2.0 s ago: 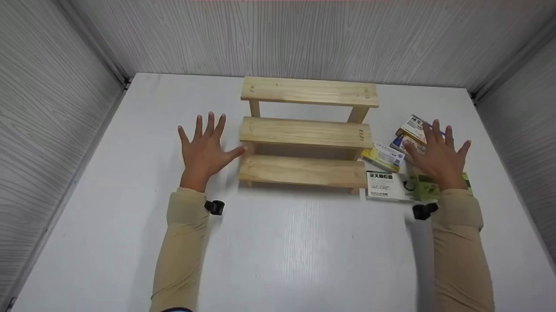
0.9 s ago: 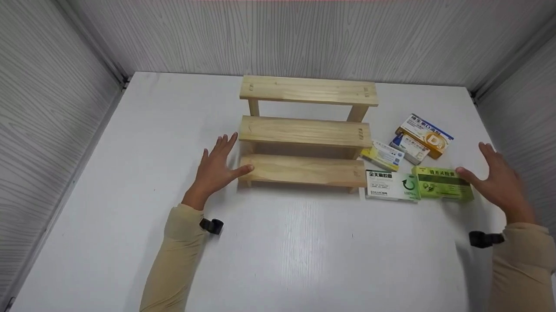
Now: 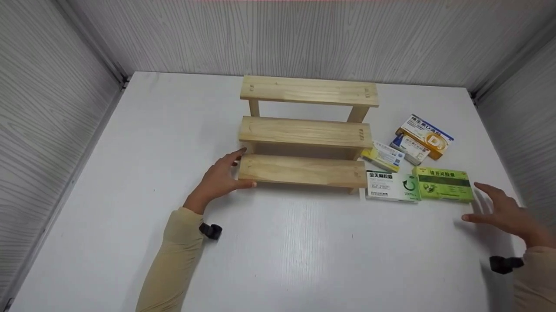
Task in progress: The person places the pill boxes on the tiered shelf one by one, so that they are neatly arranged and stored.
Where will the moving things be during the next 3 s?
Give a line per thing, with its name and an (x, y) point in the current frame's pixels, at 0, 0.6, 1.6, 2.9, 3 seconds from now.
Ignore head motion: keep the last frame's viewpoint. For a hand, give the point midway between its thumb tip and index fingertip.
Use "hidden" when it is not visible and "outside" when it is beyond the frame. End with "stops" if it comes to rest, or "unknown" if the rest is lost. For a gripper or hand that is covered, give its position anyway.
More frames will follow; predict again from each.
lime green pill box: (444, 185) (444, 185) (443, 185) (426, 136) (418, 128)
right hand: (464, 195) (459, 195) (449, 185) (436, 139) (428, 133)

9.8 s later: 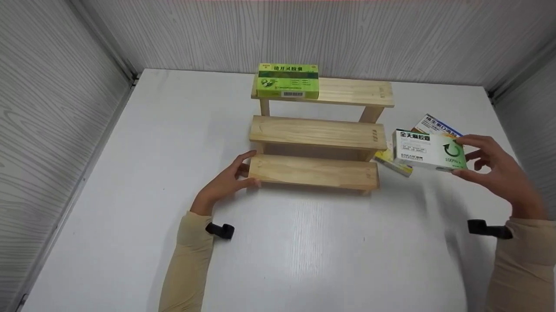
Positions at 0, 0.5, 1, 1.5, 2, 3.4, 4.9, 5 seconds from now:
white and green pill box: (430, 150) (432, 122) (407, 95) (380, 86) (365, 84) (354, 86) stops
right hand: (448, 151) (452, 124) (428, 99) (398, 87) (384, 83) (415, 91) (446, 138) (446, 139)

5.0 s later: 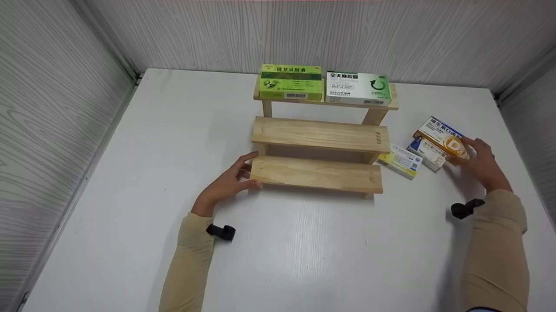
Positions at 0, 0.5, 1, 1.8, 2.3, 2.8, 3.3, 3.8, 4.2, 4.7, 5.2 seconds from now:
orange and white vitamin D box: (443, 139) (444, 139) (455, 134) (455, 150) (413, 166) (348, 176) (317, 158) (298, 135) (293, 126) stops
right hand: (450, 141) (453, 144) (466, 137) (471, 154) (432, 170) (368, 175) (334, 158) (314, 135) (308, 126) (305, 127) (310, 127)

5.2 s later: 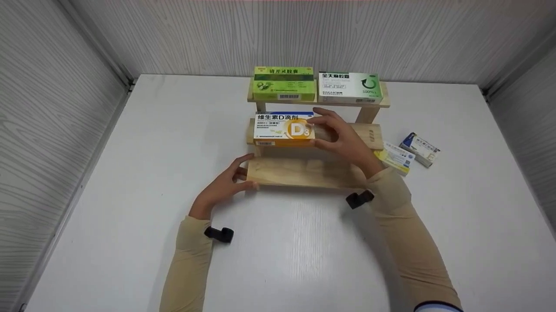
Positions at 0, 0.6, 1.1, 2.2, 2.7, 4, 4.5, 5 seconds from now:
small white and blue vitamin E box: (420, 150) (420, 150) (420, 150) (420, 149) (432, 144) (377, 134) (351, 134) (348, 132)
right hand: (304, 127) (371, 107) (421, 117) (423, 148) (436, 141) (385, 129) (358, 129) (361, 125)

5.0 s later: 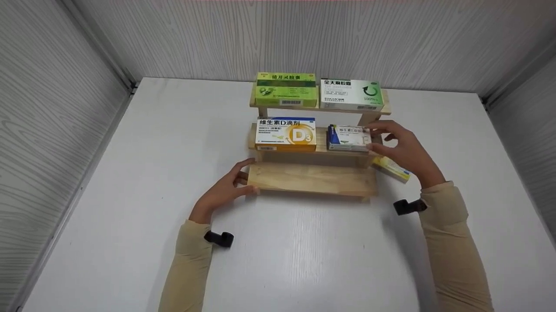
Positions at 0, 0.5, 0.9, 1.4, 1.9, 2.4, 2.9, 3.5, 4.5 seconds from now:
yellow and white pill box: (392, 167) (392, 167) (392, 167) (392, 167) (392, 167) (394, 164) (398, 166) (412, 173) (340, 194)
right hand: (362, 131) (403, 147) (413, 162) (408, 168) (402, 167) (401, 165) (408, 166) (424, 174) (352, 190)

